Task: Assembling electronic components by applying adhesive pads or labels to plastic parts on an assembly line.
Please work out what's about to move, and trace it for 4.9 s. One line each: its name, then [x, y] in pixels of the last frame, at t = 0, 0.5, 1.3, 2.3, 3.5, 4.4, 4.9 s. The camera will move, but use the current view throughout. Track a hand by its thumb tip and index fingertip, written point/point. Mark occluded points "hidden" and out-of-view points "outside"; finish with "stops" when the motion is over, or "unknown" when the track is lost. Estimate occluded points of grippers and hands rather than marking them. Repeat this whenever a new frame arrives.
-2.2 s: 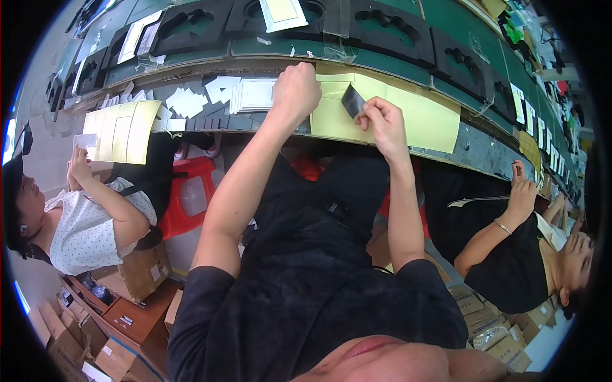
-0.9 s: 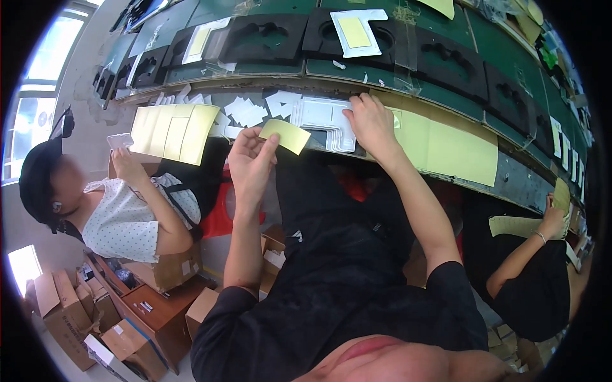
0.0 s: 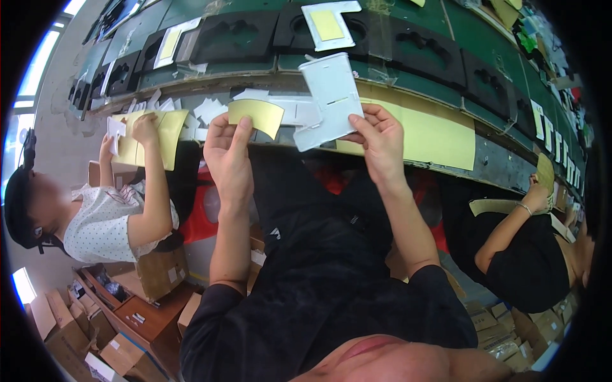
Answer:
yellow adhesive pad with black underside: [256, 116] [286, 42] [378, 69] [331, 139] [403, 50] [402, 58] [373, 59]
white L-shaped plastic plate: [331, 99] [340, 117] [310, 167] [356, 166] [420, 92] [420, 106] [393, 92]
small white and grey tab: hidden hidden hidden hidden [338, 87] [344, 83] [342, 99]
left hand: [246, 119]/[240, 112] [274, 50]/[264, 47] [363, 63]/[349, 48] [320, 139]/[312, 126] [326, 94]/[325, 87] [356, 93]/[349, 64] [339, 51]/[332, 48]
right hand: [352, 115]/[349, 106] [324, 144]/[322, 114] [324, 150]/[294, 168] [374, 179]/[348, 174] [445, 98]/[402, 69] [401, 114]/[386, 90] [348, 98]/[362, 79]

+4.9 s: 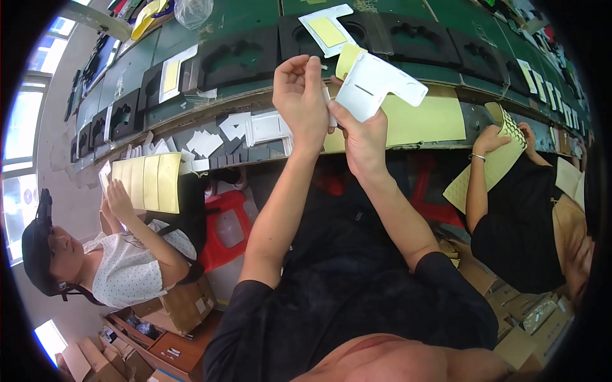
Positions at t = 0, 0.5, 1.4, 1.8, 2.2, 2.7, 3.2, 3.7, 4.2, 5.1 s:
yellow adhesive pad with black underside: [348, 60] [401, 51] [355, 60] [392, 58] [424, 63] [392, 61] [320, 125] [331, 139] [339, 137] [337, 136]
white L-shaped plastic plate: [370, 87] [414, 95] [380, 108] [381, 110] [384, 101] [365, 109] [338, 167] [348, 110] [342, 119] [341, 119]
small white and grey tab: [328, 103] [362, 93] [368, 104] [376, 111] [375, 113] [360, 132] hidden hidden hidden hidden
left hand: [316, 61]/[310, 59] [346, 83]/[343, 74] [348, 107]/[346, 86] [357, 118]/[368, 106] [364, 123]/[360, 107] [351, 123]/[337, 115] [316, 121]/[308, 102] [322, 140]/[308, 122] [332, 136]/[323, 116] [331, 134]/[323, 114]
right hand: [333, 102]/[342, 81] [355, 106]/[378, 82] [418, 100]/[360, 92] [417, 106]/[358, 104] [399, 112]/[366, 98] [371, 126]/[354, 112] [349, 180]/[336, 175] [367, 108]/[341, 99] [374, 111]/[335, 104] [379, 108]/[332, 103]

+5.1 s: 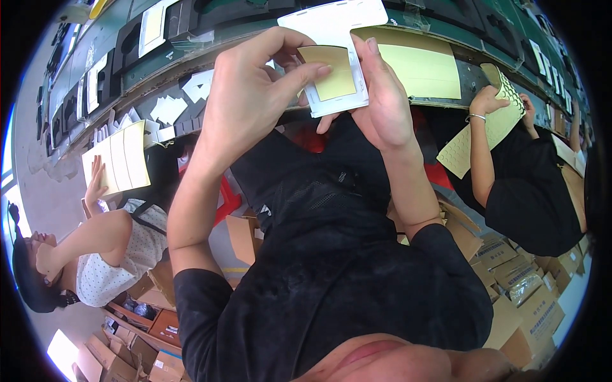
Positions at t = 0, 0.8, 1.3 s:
yellow adhesive pad with black underside: [328, 73] [325, 72] [289, 18]
white L-shaped plastic plate: [333, 53] [324, 57] [286, 7]
left hand: [320, 70]/[310, 48] [326, 42]/[299, 20] outside
right hand: [379, 40]/[321, 38] [326, 93]/[326, 36] [356, 63]/[357, 27]

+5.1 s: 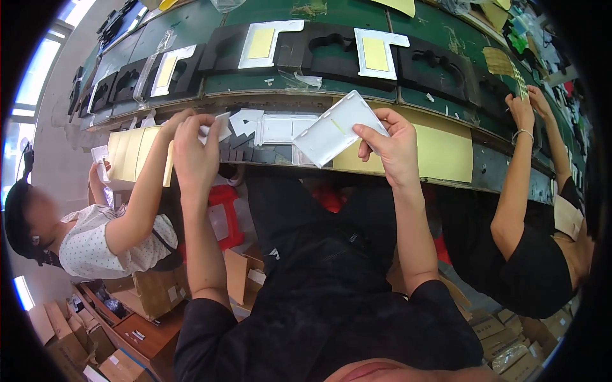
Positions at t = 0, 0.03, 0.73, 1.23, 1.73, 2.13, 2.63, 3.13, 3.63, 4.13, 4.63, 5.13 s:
white L-shaped plastic plate: [338, 129] [338, 129] [390, 115] [399, 130] [409, 136] [384, 131] [416, 129] [358, 135] [344, 140] [355, 181] [383, 140] [370, 130]
small white and grey tab: [219, 128] [227, 127] [333, 129] [342, 122] [348, 120] [343, 140] [340, 125] [325, 123] [332, 152] [352, 195] hidden hidden
left hand: [218, 126]/[213, 128] [228, 127]/[225, 129] [323, 119]/[321, 118] [346, 132]/[335, 91] [348, 123]/[339, 93] [325, 138]/[337, 113] [330, 126]/[322, 101] [299, 125]/[294, 105] [316, 161]/[324, 148] [343, 182]/[326, 141] [330, 117]/[328, 110] [322, 118]/[322, 114]
right hand: [357, 126]/[360, 119] [356, 126]/[359, 118] [388, 119]/[367, 106] [357, 139]/[365, 119] [363, 141]/[383, 118] [361, 146]/[359, 114] [352, 137]/[379, 110] [378, 135]/[343, 123] [363, 151]/[339, 127] [355, 194]/[349, 170] [386, 141]/[377, 131] [368, 135]/[370, 124]

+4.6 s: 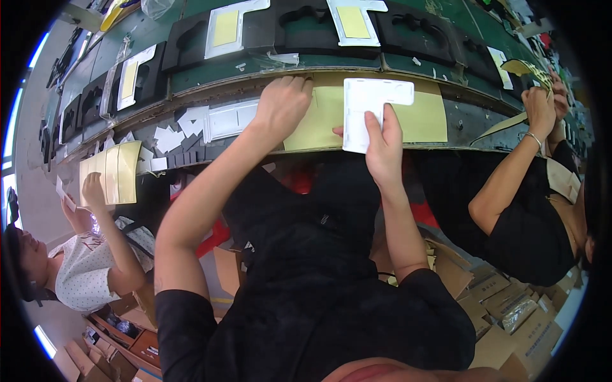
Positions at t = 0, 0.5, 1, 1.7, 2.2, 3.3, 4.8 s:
white L-shaped plastic plate: [367, 111] [351, 104] [345, 103] [337, 129] [330, 128] [274, 113] [226, 126]
yellow adhesive pad: [314, 99] [314, 99] [296, 94] [142, 161] [215, 134] [177, 173] [122, 179]
left hand: [307, 96]/[303, 89] [299, 98]/[298, 95] [293, 89]/[291, 85] [229, 144]/[233, 127] [222, 144]/[211, 111] [261, 152]/[246, 129] [216, 121]/[205, 93]
right hand: [371, 111]/[360, 103] [350, 108]/[350, 96] [342, 112]/[347, 100] [341, 131]/[328, 101] [340, 129]/[324, 88] [322, 92]/[265, 86] [236, 157]/[237, 151]

